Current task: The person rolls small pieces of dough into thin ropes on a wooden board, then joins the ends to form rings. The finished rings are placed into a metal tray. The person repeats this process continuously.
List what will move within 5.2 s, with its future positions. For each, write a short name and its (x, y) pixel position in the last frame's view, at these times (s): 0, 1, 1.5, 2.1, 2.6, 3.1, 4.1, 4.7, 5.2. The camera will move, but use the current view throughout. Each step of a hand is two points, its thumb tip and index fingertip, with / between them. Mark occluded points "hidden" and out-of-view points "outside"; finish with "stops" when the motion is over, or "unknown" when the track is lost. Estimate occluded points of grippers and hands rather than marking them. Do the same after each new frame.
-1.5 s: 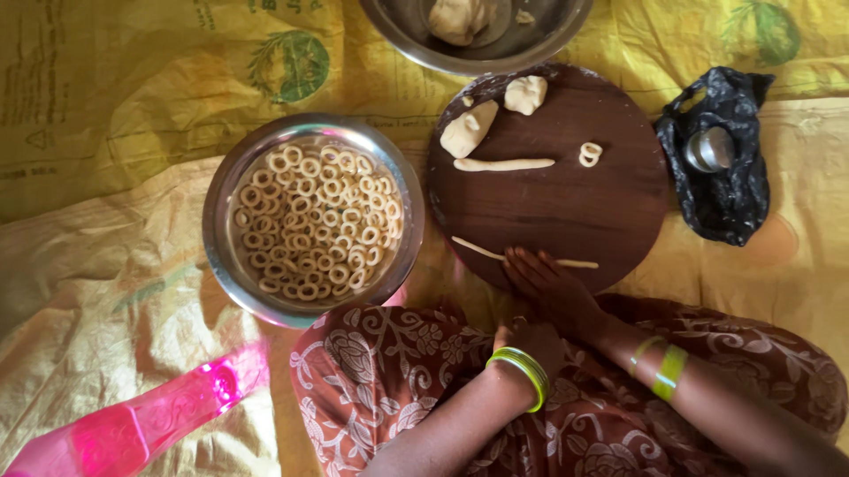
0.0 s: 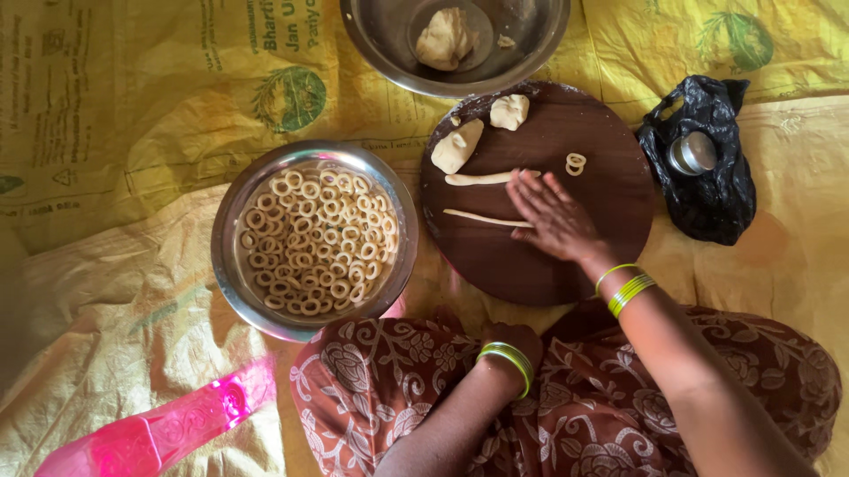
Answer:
long thin dough rope: (512, 223) (512, 252) (510, 236) (518, 226) (519, 225) (517, 244) (516, 236) (517, 230) (515, 227)
right hand: (512, 234)/(512, 181) (538, 303)/(510, 259) (522, 279)/(510, 224) (529, 258)/(525, 201) (534, 248)/(531, 195) (534, 284)/(522, 236) (546, 281)/(539, 224) (556, 273)/(550, 214) (566, 232)/(570, 179)

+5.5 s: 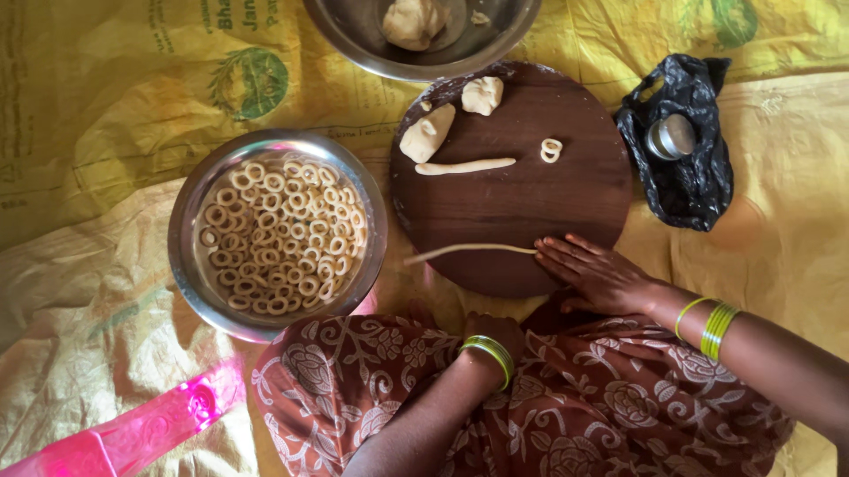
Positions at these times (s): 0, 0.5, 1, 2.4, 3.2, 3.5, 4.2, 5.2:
long thin dough rope: (491, 246) (494, 221) (499, 222) (525, 222) (511, 198) (502, 201) (500, 221) (524, 184)
left hand: (504, 361)/(503, 346) (491, 353)/(488, 344) (435, 260)/(427, 226) (427, 223)/(422, 215) (435, 212)/(435, 193) (435, 212)/(434, 190) (444, 252)/(444, 221) (459, 286)/(454, 273)
right hand: (569, 309)/(547, 257) (552, 259)/(549, 199) (544, 220)/(551, 164) (609, 209)/(613, 204) (564, 214)/(592, 170) (547, 265)/(576, 219) (548, 258)/(580, 216) (755, 417)/(705, 268)

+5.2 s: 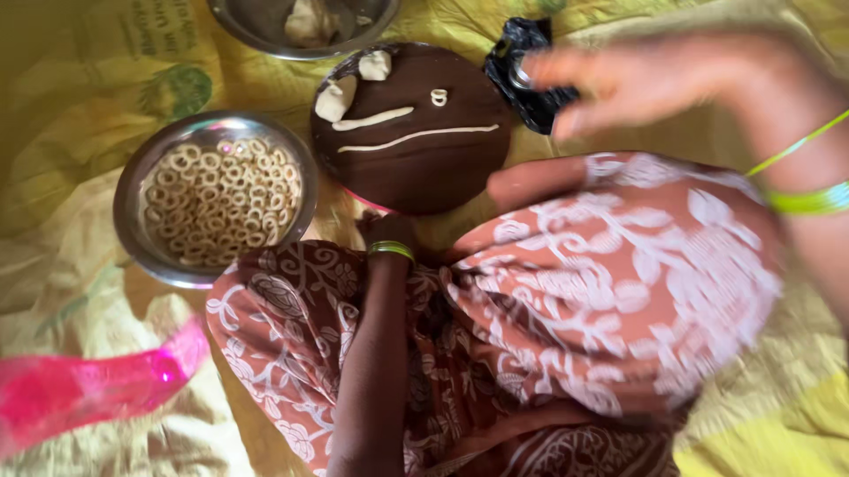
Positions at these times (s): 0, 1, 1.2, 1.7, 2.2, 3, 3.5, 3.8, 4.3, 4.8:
left hand: (412, 228)/(407, 222) (551, 300)/(554, 282) (523, 259)/(519, 243) (450, 138)/(444, 137) (424, 58)/(430, 40) (390, 139)/(375, 122) (298, 225)/(282, 221) (384, 182)/(340, 154) (413, 180)/(365, 155) (374, 159)/(366, 156)
right hand: (573, 135)/(535, 77) (686, 212)/(683, 176) (665, 144)/(668, 123) (471, 206)/(474, 170) (464, 199)/(468, 173) (473, 185)/(474, 156) stops

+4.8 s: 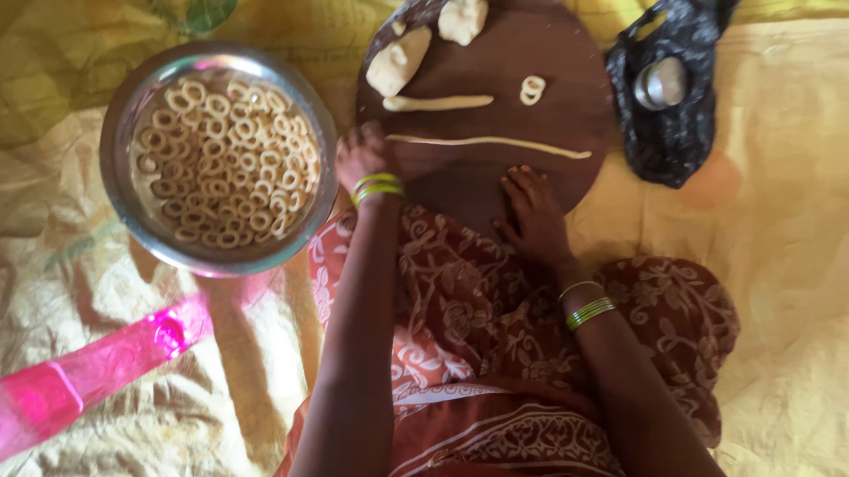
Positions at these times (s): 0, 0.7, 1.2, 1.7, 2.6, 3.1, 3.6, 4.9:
long thin dough rope: (488, 139) (480, 143) (438, 135) stops
short thin dough rope: hidden hidden (543, 146) (547, 171) (501, 175) (502, 171) (503, 176) (510, 180)
left hand: (380, 138)/(371, 129) (443, 191)/(425, 163) (476, 215)/(426, 163) (511, 178)/(512, 154) (489, 248)/(479, 246) (504, 267)/(496, 262) (481, 266)/(475, 259) (419, 155)/(420, 144)
right hand: (494, 219)/(504, 176) (519, 184)/(548, 138) (533, 175)/(545, 142) (567, 186)/(571, 175) (548, 197)/(558, 165) (516, 219)/(532, 168) (505, 199)/(529, 151) (524, 222)/(547, 171)

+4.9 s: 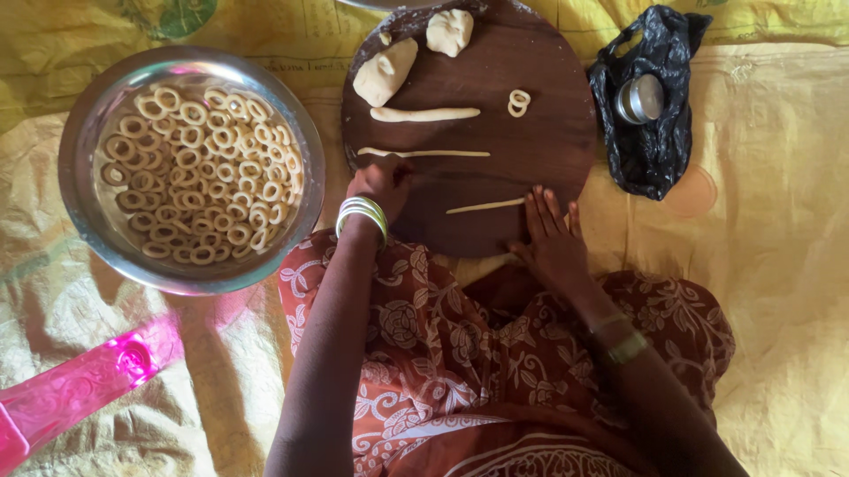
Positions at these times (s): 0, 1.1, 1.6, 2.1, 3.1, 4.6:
short thin dough rope: (496, 204) (502, 204) (506, 209) (499, 187) (498, 185) (492, 206)
right hand: (510, 245)/(531, 196) (503, 230)/(525, 182) (532, 252)/(553, 200) (497, 213)/(516, 163) (492, 217)/(507, 162) (479, 265)/(484, 207)

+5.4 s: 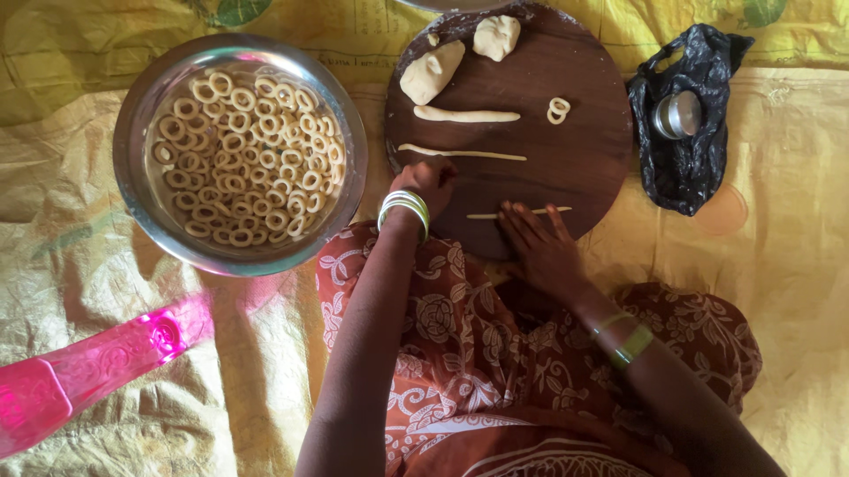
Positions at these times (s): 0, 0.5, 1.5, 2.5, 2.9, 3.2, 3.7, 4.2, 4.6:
short thin dough rope: (520, 213) (517, 216) (511, 193) (516, 219) (513, 196) (514, 212) (513, 216) (514, 195) (515, 215)
right hand: (499, 269)/(501, 213) (494, 271)/(495, 217) (511, 194)/(547, 137) (514, 273)/(526, 225) (511, 233)/(532, 182) (513, 260)/(535, 210) (531, 266)/(553, 216) (527, 218)/(558, 172) (539, 246)/(569, 201)

